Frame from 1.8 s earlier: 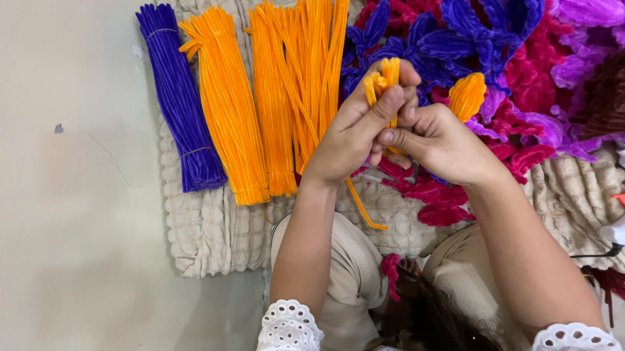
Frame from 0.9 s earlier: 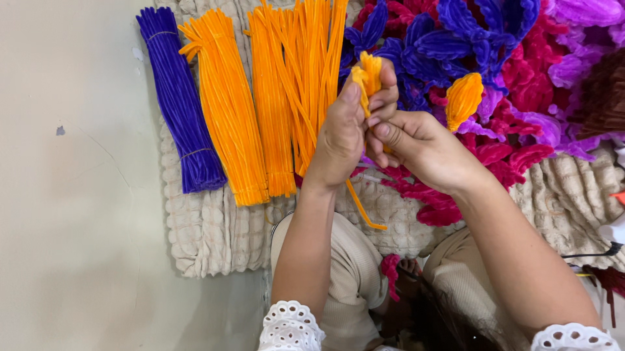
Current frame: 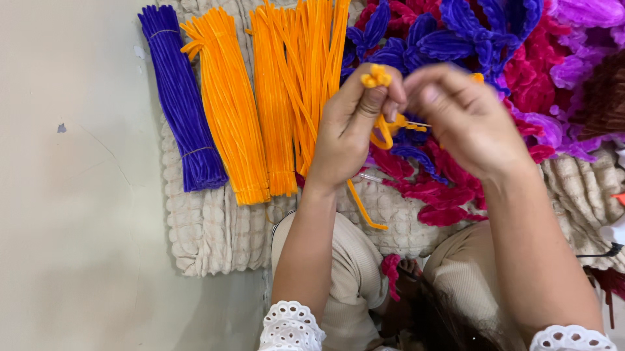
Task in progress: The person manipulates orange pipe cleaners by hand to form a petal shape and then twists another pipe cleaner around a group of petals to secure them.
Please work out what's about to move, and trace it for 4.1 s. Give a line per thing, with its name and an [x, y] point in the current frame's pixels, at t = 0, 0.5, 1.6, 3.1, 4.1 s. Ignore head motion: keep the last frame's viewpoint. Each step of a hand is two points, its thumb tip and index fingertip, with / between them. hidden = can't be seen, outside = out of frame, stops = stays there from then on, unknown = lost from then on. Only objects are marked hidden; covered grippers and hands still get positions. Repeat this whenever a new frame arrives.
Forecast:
bunch of folded orange pipe cleaners: [379, 105] [438, 108] [443, 109] [440, 106] [354, 96]
left hand: [381, 86]/[402, 99] [433, 120]/[455, 99] [435, 126]/[451, 111] [435, 124]/[451, 119] [314, 70]/[341, 81]
right hand: [420, 94]/[403, 89] [461, 99]/[412, 96] [438, 110]/[419, 110] [432, 105]/[418, 110] [401, 116]/[385, 113]

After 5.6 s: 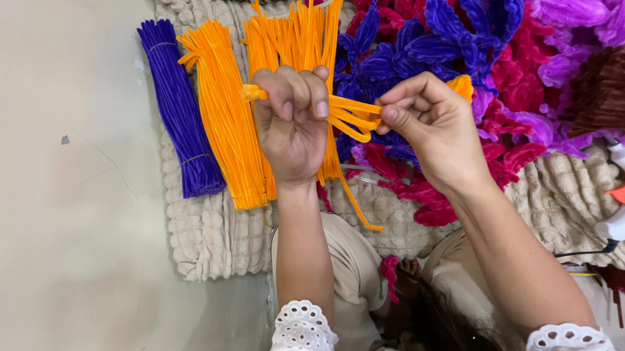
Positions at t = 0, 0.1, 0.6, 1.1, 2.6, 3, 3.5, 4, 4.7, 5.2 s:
bunch of folded orange pipe cleaners: [330, 107] [329, 105] [329, 107] [331, 102] [328, 95] [344, 92] [346, 92] [351, 93] [374, 109] [378, 113]
left hand: [278, 97]/[287, 115] [279, 95]/[284, 114] [286, 96]/[285, 114] [286, 90]/[282, 106] [260, 78]/[276, 99] [301, 60]/[322, 76] [312, 55]/[330, 72] [359, 103]/[365, 88] [362, 94]/[371, 83] [364, 96]/[376, 87]
right hand: [381, 113]/[389, 100] [374, 125]/[368, 91] [371, 130]/[358, 105] [376, 117]/[380, 113] [376, 125]/[364, 124] [365, 122]/[367, 79] [369, 122]/[354, 125] [379, 122]/[364, 131] [391, 105]/[376, 95] [393, 107]/[381, 98]

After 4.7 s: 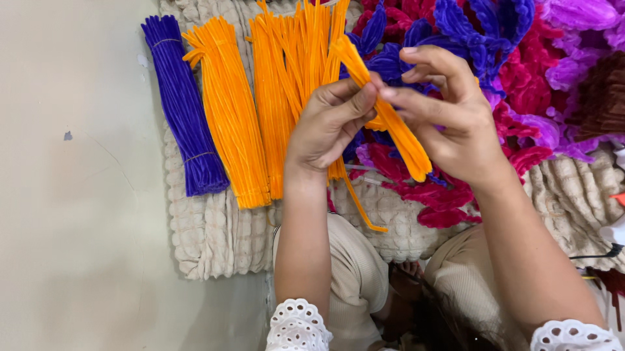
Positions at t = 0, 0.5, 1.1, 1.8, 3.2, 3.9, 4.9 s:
bunch of folded orange pipe cleaners: [383, 109] [387, 113] [389, 89] [375, 79] [361, 96] [376, 103] [393, 106]
left hand: [370, 94]/[380, 83] [373, 96]/[385, 87] [373, 81]/[381, 71] [363, 70]/[367, 63] [350, 82]/[363, 76] [369, 91]/[381, 87] [386, 117]/[392, 98]
right hand: [400, 106]/[386, 95] [402, 107]/[391, 99] [390, 125]/[411, 86] [382, 96]/[407, 96] [377, 108]/[353, 98] [388, 125]/[371, 109] [392, 129]/[393, 131]

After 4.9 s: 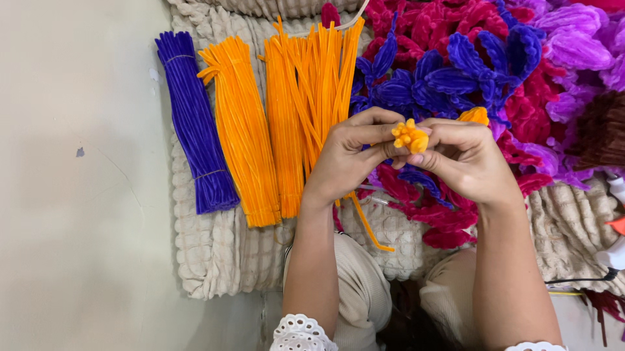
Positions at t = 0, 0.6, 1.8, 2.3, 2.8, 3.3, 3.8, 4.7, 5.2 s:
bunch of folded orange pipe cleaners: [410, 137] [398, 154] [394, 108] [414, 144] [385, 104] [310, 91] [326, 101] [418, 114] [449, 131]
single orange pipe cleaner: hidden hidden hidden hidden hidden hidden [385, 108] [514, 103] [437, 184]
left hand: [402, 147]/[410, 131] [404, 161]/[417, 148] [410, 118]/[418, 114] [416, 149]/[424, 142] [361, 128]/[377, 129] [305, 95]/[323, 112] [322, 102]/[340, 110] [419, 124]/[439, 89] [443, 140]/[441, 159]
right hand: [408, 159]/[408, 161] [402, 168]/[406, 174] [416, 122]/[405, 123] [437, 142]/[418, 142] [409, 106]/[395, 94] [340, 154]/[323, 151] [374, 133]/[362, 137] outside [466, 91]/[426, 89]

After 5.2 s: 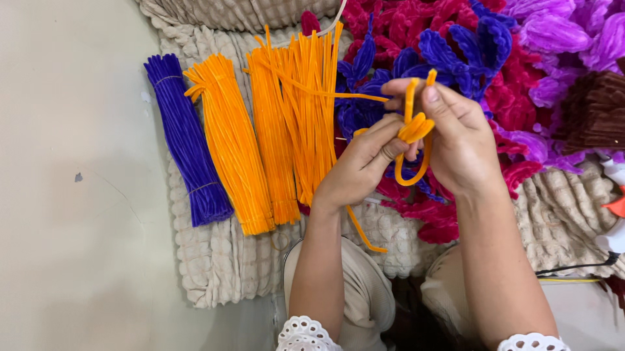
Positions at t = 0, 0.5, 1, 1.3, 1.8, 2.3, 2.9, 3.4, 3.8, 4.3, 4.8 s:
bunch of folded orange pipe cleaners: [415, 130] [392, 129] [365, 111] [367, 113] [365, 113] [365, 113] [366, 112] [367, 114] [367, 116] [358, 116] [359, 115]
single orange pipe cleaner: [410, 181] [419, 170] [419, 176] [421, 179] [412, 187] [415, 194] [399, 179] [386, 192] [396, 200] [408, 198] [406, 190]
left hand: [409, 139]/[411, 157] [380, 141]/[396, 128] [369, 115]/[388, 120] [372, 121]/[389, 119] [371, 117]/[388, 113] [370, 117]/[387, 111] [372, 117]/[387, 112] [370, 119]/[389, 116] [374, 123]/[391, 114] [360, 118]/[378, 113] [369, 115]/[385, 118]
right hand: [426, 90]/[392, 90] [421, 94]/[410, 121] [395, 111]/[386, 143] [397, 111]/[384, 147] [395, 114]/[390, 113] [397, 112]/[389, 117] [403, 110]/[397, 115] [395, 108]/[394, 120] [398, 110]/[397, 124] [390, 120]/[378, 125] [382, 125]/[372, 130]

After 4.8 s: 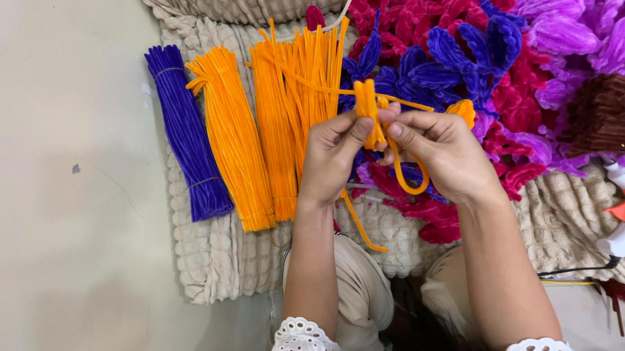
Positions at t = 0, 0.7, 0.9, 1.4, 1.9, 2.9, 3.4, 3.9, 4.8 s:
bunch of folded orange pipe cleaners: [369, 113] [290, 109] [278, 113] [264, 142] [304, 119] [351, 111] [366, 116] [354, 108] [380, 128]
single orange pipe cleaner: [413, 190] [356, 153] [348, 158] [336, 159] [349, 143] [419, 104] [421, 109] [389, 105] [382, 88]
left hand: [379, 113]/[395, 116] [296, 120]/[317, 115] [286, 125]/[305, 121] [274, 151]/[296, 154] [312, 129]/[335, 123] [354, 121]/[369, 117] [367, 127]/[381, 121] [355, 115]/[370, 114] [375, 136]/[387, 143]
right hand: [390, 124]/[379, 128] [380, 170]/[361, 168] [376, 167]/[355, 174] [374, 178]/[359, 167] [361, 166]/[352, 151] [419, 102]/[424, 102] [415, 107]/[420, 105] [414, 124]/[400, 114] [402, 123]/[400, 97]

